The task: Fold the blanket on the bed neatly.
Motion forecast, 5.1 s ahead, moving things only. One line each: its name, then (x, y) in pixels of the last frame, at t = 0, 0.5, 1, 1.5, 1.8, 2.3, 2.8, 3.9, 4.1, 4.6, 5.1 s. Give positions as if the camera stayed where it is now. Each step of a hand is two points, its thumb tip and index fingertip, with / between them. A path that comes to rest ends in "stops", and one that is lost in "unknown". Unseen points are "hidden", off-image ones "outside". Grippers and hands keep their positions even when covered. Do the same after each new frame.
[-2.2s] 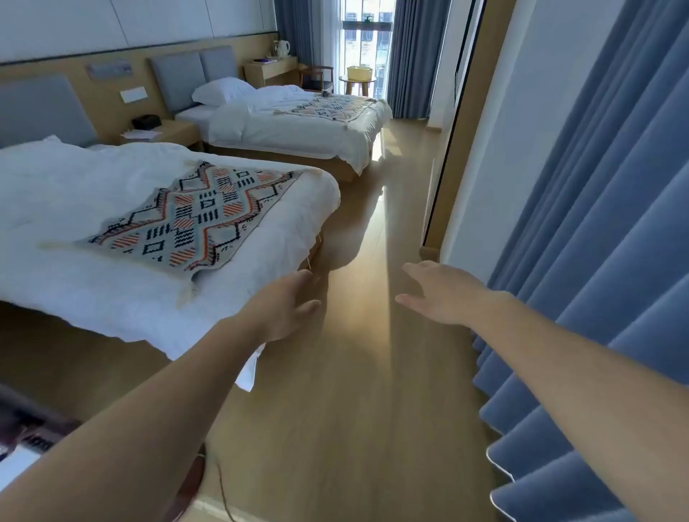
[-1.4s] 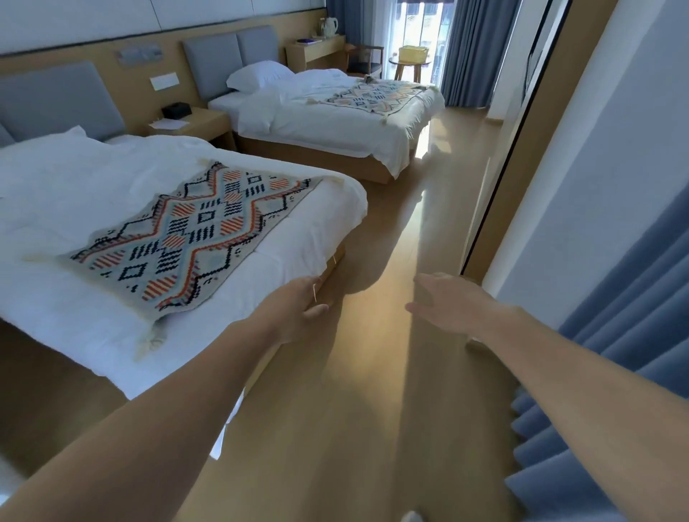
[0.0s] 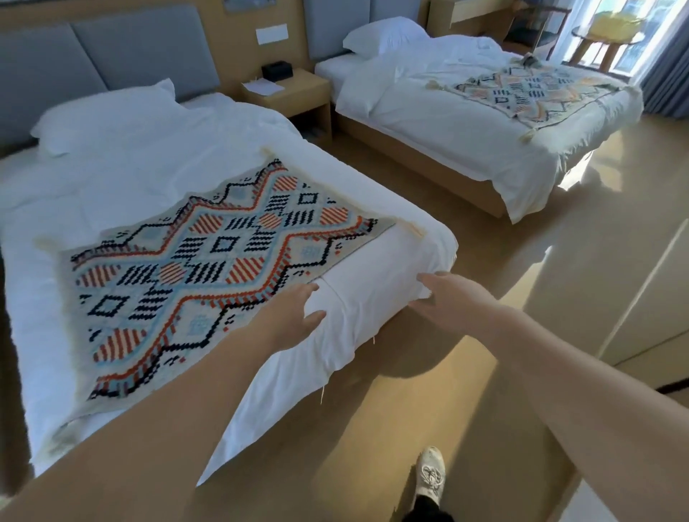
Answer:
patterned knit blanket with tassels: (215, 258) (215, 258) (215, 258) (215, 258) (215, 258) (215, 258) (215, 258) (224, 231) (223, 230) (238, 249) (240, 269)
left hand: (324, 310)/(315, 282) (364, 248)/(345, 231) (318, 193)/(304, 187) (288, 177)/(276, 176) (281, 193)/(266, 192) (274, 208)/(258, 205) (275, 220)/(260, 216) (264, 179)/(256, 160) (272, 170)/(273, 169) (284, 185)/(287, 189) (308, 204)/(310, 213)
right hand: (409, 299)/(416, 273) (422, 218)/(421, 206) (370, 173)/(370, 168) (331, 162)/(332, 161) (311, 183)/(307, 182) (287, 202)/(283, 193) (270, 175)/(267, 167) (305, 151)/(297, 154) (313, 149)/(304, 153) (338, 157)/(335, 158) (369, 174)/(363, 183)

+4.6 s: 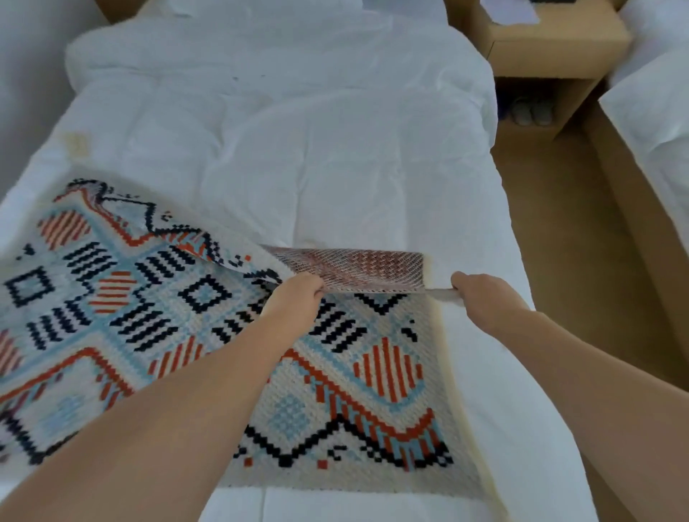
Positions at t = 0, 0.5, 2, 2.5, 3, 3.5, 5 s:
patterned knit blanket with tassels: (210, 317) (202, 341) (210, 351) (210, 351) (210, 351) (189, 343) (190, 360)
left hand: (318, 288)/(316, 303) (319, 376)/(317, 383) outside/(107, 496) outside outside (44, 263)/(59, 243) (36, 265)/(59, 268)
right hand: (479, 294)/(468, 295) (512, 394)/(484, 388) (337, 509)/outside (139, 460)/(145, 468) (117, 346)/(127, 347) (119, 258)/(129, 252) (23, 279)/(18, 283)

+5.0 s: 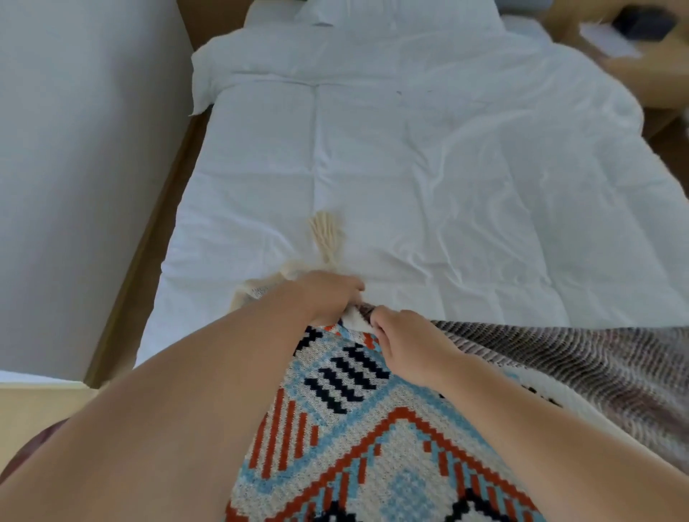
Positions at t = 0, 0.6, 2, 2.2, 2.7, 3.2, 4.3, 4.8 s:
patterned knit blanket with tassels: (431, 409) (446, 387) (439, 406) (439, 406) (439, 406) (439, 406) (538, 428) outside
left hand: (333, 306)/(354, 308) (239, 361)/(241, 370) outside/(355, 475) (455, 517)/(432, 460) (647, 499)/(603, 447) outside outside outside
right hand: (377, 327)/(378, 334) (380, 400)/(360, 397) (446, 511)/(452, 458) (528, 502)/(536, 451) outside outside outside outside

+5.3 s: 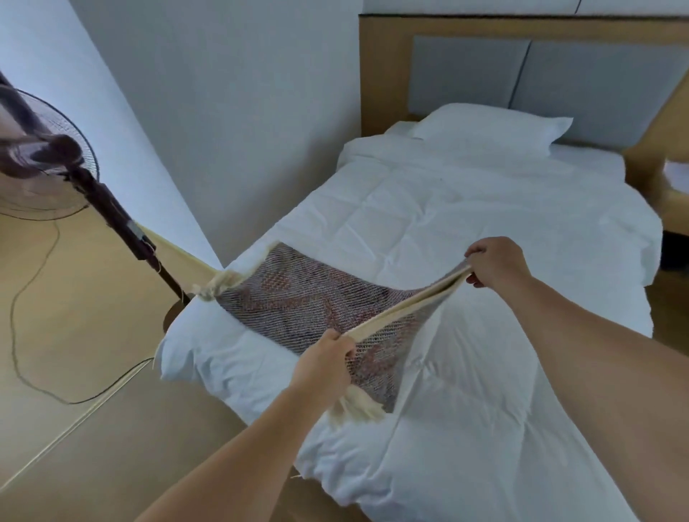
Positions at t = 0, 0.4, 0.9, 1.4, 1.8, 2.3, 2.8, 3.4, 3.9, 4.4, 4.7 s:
patterned knit blanket with tassels: (334, 312) (320, 318) (317, 300) (299, 288) (278, 285) (284, 300) (300, 305) (300, 305) (300, 305) (300, 305) (303, 300)
left hand: (335, 362)/(351, 355) (283, 339)/(298, 334) (248, 302)/(267, 300) (218, 285)/(238, 276) (203, 279)/(225, 271) (209, 290)/(230, 284) (255, 293)/(256, 285) (308, 310)/(308, 295) (318, 322)/(318, 305) (345, 361)/(349, 342) (350, 364)/(354, 333)
right hand: (477, 257)/(463, 258) (423, 234)/(410, 238) (373, 204)/(362, 207) (315, 197)/(310, 199) (287, 214)/(289, 214) (281, 237)/(284, 238) (273, 255)/(289, 247) (361, 293)/(382, 286) (330, 344)/(352, 343) (372, 316)/(378, 312) (367, 291)/(374, 291)

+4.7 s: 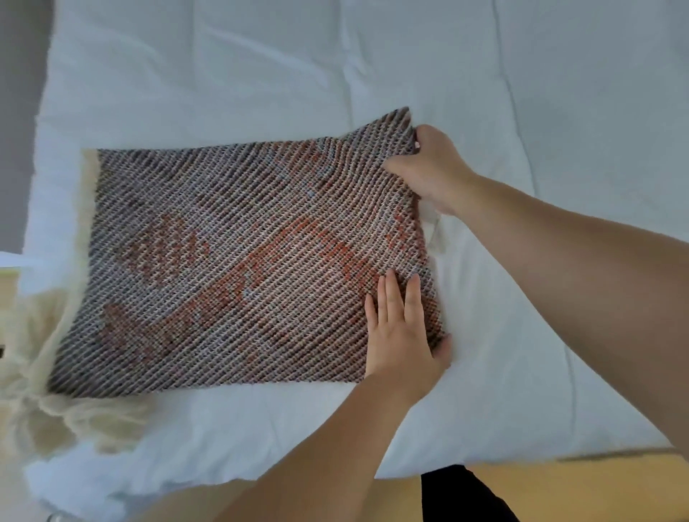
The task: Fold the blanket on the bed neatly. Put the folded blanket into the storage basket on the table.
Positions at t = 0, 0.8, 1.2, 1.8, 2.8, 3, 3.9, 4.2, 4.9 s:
patterned knit blanket with tassels: (253, 262) (134, 279) (119, 285) (139, 276) (135, 273) (121, 278) hidden hidden hidden
left hand: (450, 330)/(419, 270) (67, 313)/(61, 284) (32, 325)/(41, 304) (91, 286)/(68, 250) (85, 234)/(100, 248) (74, 251)/(81, 251) unknown
right hand: (383, 160)/(390, 151) (93, 135)/(125, 117) (55, 161)/(84, 151) (115, 194)/(142, 154) (191, 256)/(230, 234) (183, 261)/(209, 244) unknown

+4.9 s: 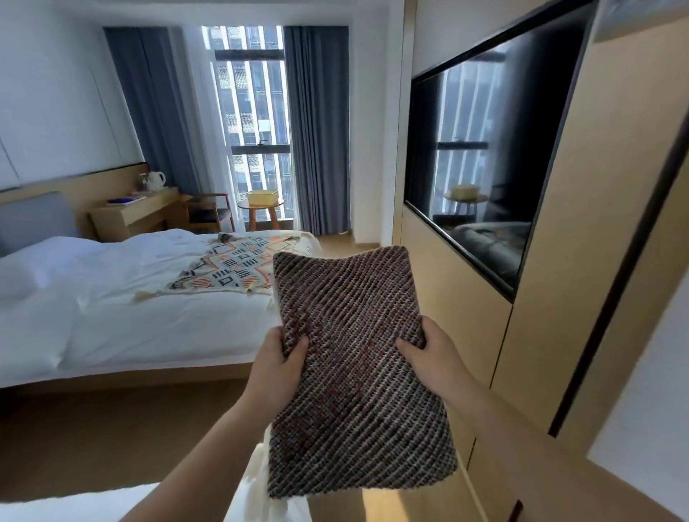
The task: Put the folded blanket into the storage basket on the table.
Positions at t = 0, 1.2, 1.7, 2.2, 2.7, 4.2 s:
patterned knit blanket with tassels: (355, 368) (392, 255) (375, 231) (371, 211) (356, 199) (336, 176)
left hand: (306, 335)/(300, 328) (370, 246)/(362, 244) (358, 223)/(352, 221) (356, 206)/(352, 204) (342, 195)/(340, 194) (325, 175)/(324, 174)
right hand: (393, 337)/(397, 317) (412, 242)/(411, 238) (391, 223)/(391, 221) (383, 203)/(383, 200) (366, 192)/(367, 189) (344, 171)/(343, 170)

